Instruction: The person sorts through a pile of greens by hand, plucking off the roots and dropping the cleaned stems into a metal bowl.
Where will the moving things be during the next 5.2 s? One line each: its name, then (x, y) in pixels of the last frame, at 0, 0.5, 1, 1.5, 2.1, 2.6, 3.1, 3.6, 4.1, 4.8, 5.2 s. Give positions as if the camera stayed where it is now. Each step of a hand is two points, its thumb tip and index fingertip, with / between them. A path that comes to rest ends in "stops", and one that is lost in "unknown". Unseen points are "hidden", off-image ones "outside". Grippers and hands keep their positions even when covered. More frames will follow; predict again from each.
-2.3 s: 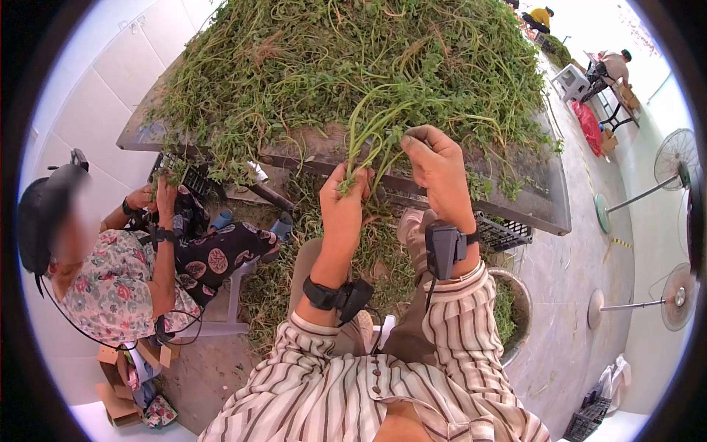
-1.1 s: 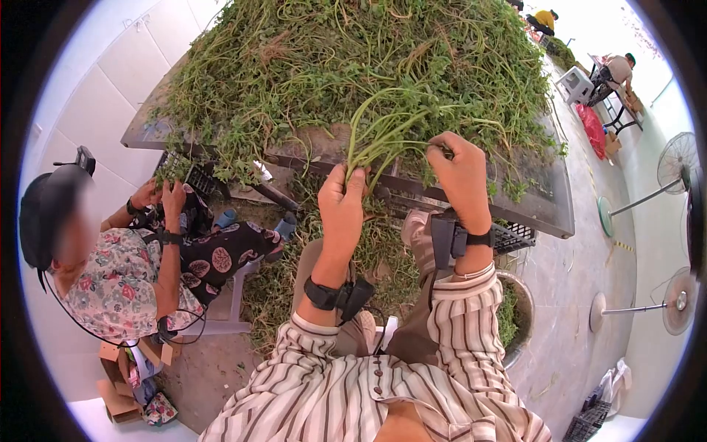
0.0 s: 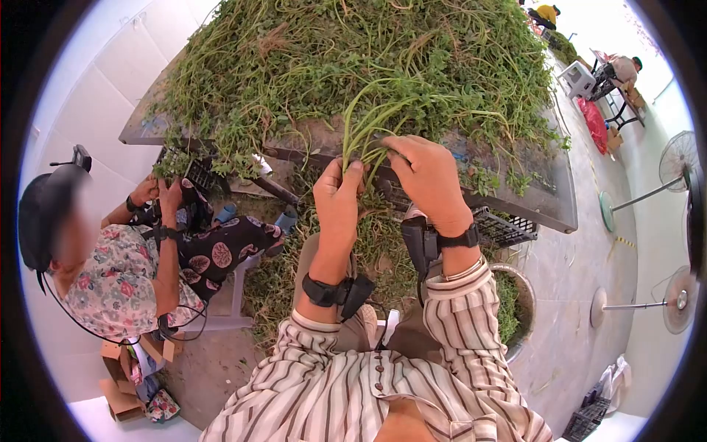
bunch of long green stems: (367, 130) (373, 128) (388, 123) (348, 132) (344, 135) (342, 137) (342, 137) (336, 137) (340, 133) (359, 141) (359, 140)
handful of plucked green leaves: hidden hidden hidden (437, 157) hidden hidden hidden hidden hidden hidden (470, 160)
left hand: (356, 161)/(364, 165) (369, 158)/(375, 157) (383, 155)/(388, 155) (335, 154)/(347, 155) (333, 155)/(344, 158) (331, 154)/(342, 155) (329, 157)/(341, 157) (323, 157)/(335, 157) (325, 155)/(340, 154) (374, 183)/(357, 164) (351, 171)/(356, 169)
right hand: (397, 154)/(390, 141) (402, 147)/(395, 144) (417, 138)/(413, 131) (451, 125)/(438, 122) (364, 202)/(369, 189) (377, 171)/(379, 167) (376, 187)/(383, 183) (413, 147)/(414, 156) (398, 158)/(402, 151) (431, 140)/(431, 138) (478, 123)/(470, 123)

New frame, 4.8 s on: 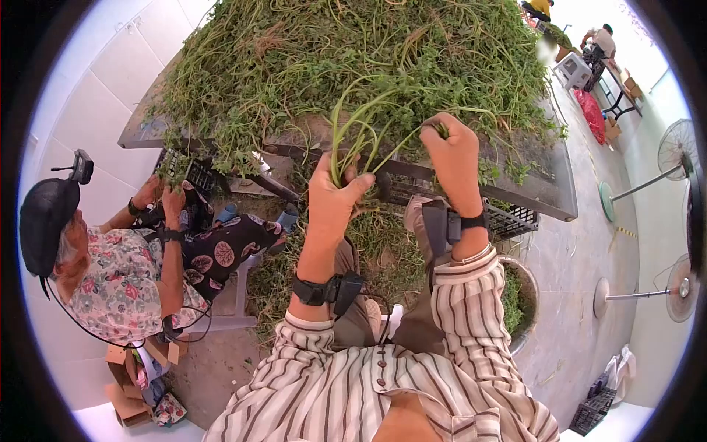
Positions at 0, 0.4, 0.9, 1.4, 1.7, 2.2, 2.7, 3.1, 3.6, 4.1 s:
bunch of long green stems: (358, 135) (358, 133) (381, 137) (378, 131) (372, 130) (382, 129) (382, 131) (385, 134) (388, 133) (391, 134)
left hand: (374, 175)/(357, 157) (351, 163)/(356, 162) (375, 180)/(376, 172) (366, 154)/(375, 158) (355, 156)/(365, 159) (375, 148)/(385, 154) (375, 152)/(387, 162) (381, 154)/(388, 167) (380, 153)/(394, 166) (384, 158)/(396, 171)
right hand: (429, 131)/(428, 129) (475, 113)/(467, 113) (396, 134)/(391, 137) (402, 131)/(399, 133) (462, 111)/(453, 118) (410, 130)/(407, 115) (399, 137)/(400, 127) (407, 135)/(413, 135) (411, 131)/(416, 132) (423, 123)/(429, 126)

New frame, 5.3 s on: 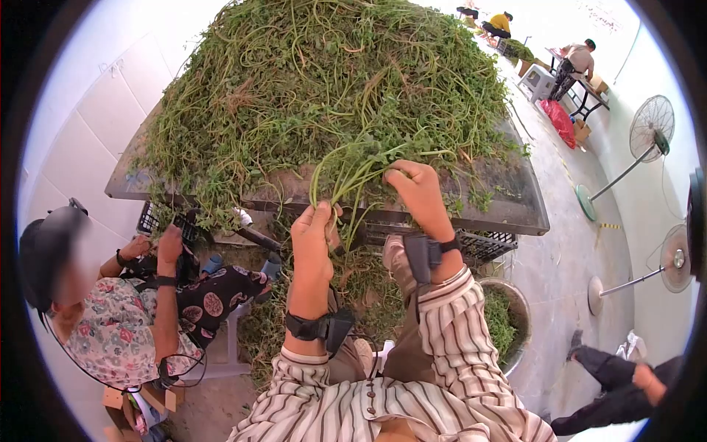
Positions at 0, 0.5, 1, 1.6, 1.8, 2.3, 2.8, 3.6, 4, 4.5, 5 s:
bunch of long green stems: (342, 182) (360, 177) (341, 181) (340, 188) (339, 186) (340, 183) (344, 192) (353, 192) (350, 191) (346, 192) (359, 191)
handful of plucked green leaves: hidden hidden (410, 189) (381, 215) (386, 212) (398, 205) (410, 198) hidden hidden hidden hidden
left hand: (324, 200)/(336, 211) (351, 200)/(365, 209) (322, 200)/(335, 211) (330, 206)/(343, 217) (327, 205)/(341, 216) (329, 206)/(342, 217) (335, 215)/(350, 223) (347, 219)/(350, 216) (342, 216)/(345, 216) (327, 213)/(333, 210) (347, 208)/(351, 208)
right hand: (390, 173)/(390, 178) (409, 157)/(408, 171) (411, 158)/(400, 167) (360, 181)/(351, 181) (365, 183)/(356, 186) (354, 191)/(347, 191) (409, 154)/(395, 159) (376, 174)/(376, 161) (372, 180)/(369, 167) (382, 181)/(378, 171) (394, 166)/(390, 161)

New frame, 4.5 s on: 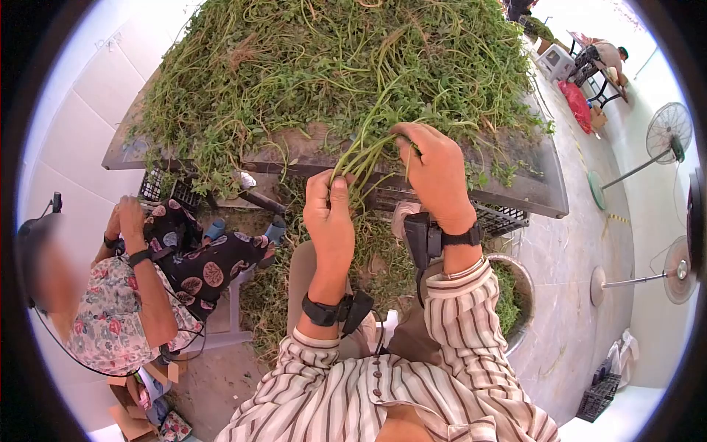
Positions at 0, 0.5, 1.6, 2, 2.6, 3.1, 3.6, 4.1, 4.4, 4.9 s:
bunch of long green stems: (362, 155) (378, 154) (358, 155) (361, 154) (357, 161) (370, 156) (366, 161) (361, 158) (345, 155) (357, 153)
handful of plucked green leaves: hidden hidden hidden hidden (450, 171) hidden hidden hidden (463, 153) (508, 188)
left hand: (340, 178)/(346, 175) (364, 173)/(368, 173) (331, 172)/(344, 184) (343, 173)/(354, 189) (326, 177)/(340, 190) (341, 181)/(353, 194) (351, 184)/(357, 194) (333, 179)/(341, 190) (309, 176)/(322, 186) (334, 169)/(331, 176)
right hand: (404, 144)/(400, 133) (419, 129)/(413, 123) (365, 160)/(355, 144) (364, 165)/(358, 165) (454, 111)/(442, 118) (414, 125)/(403, 123) (391, 148)/(384, 131) (411, 132)/(409, 120) (471, 118)/(464, 111) (532, 166)/(522, 158)

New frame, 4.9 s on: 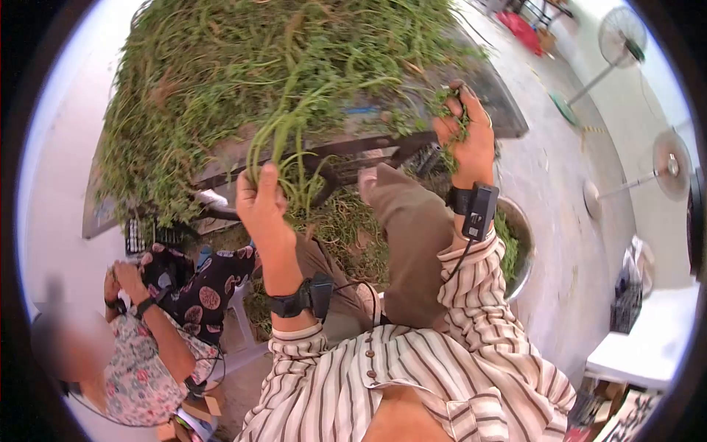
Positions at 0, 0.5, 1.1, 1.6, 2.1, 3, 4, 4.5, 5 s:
bunch of long green stems: (283, 141) (289, 135) (268, 147) (255, 152) (265, 138) (264, 144) (270, 151) (280, 145) (280, 131)
left hand: (265, 165)/(265, 171) (275, 160)/(274, 155) (234, 172)/(252, 165) (252, 168)/(269, 162) (255, 164)/(274, 163) (246, 163)/(261, 159) (240, 163)/(252, 158) (250, 158)/(260, 151) (261, 152)/(277, 150)
right hand: (469, 94)/(457, 90) (504, 240)/(518, 223) (318, 118)/(308, 122) (253, 128)/(250, 116) (339, 51)/(337, 50) outside (314, 168)/(306, 169) (330, 271)/(319, 263) (323, 291)/(305, 283)

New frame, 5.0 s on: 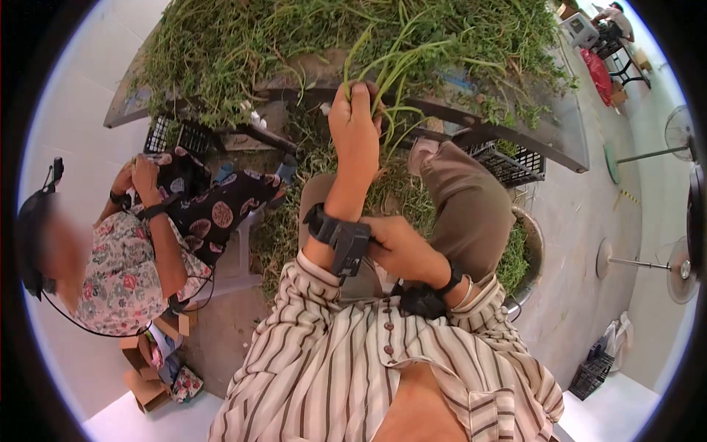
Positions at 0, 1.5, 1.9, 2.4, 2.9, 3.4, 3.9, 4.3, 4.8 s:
bunch of long green stems: (384, 73) (371, 83) (380, 86) (389, 108) (415, 118) (433, 111) (406, 102) (402, 84) (396, 83)
left hand: (358, 85)/(373, 90) (355, 105)/(367, 97) (356, 109)/(370, 112) (368, 129)/(383, 132) (401, 148)/(409, 148) (425, 141)/(430, 143) (383, 127)/(394, 130) (380, 106)/(386, 104) (383, 102)/(381, 96)
right hand: (365, 246)/(351, 232) (392, 70)/(385, 58) (411, 61)/(407, 49) (422, 87)/(417, 78) (449, 88)/(440, 77) (467, 79)/(460, 66) (529, 63)/(518, 51) (498, 54)/(487, 54) (424, 81)/(415, 67)

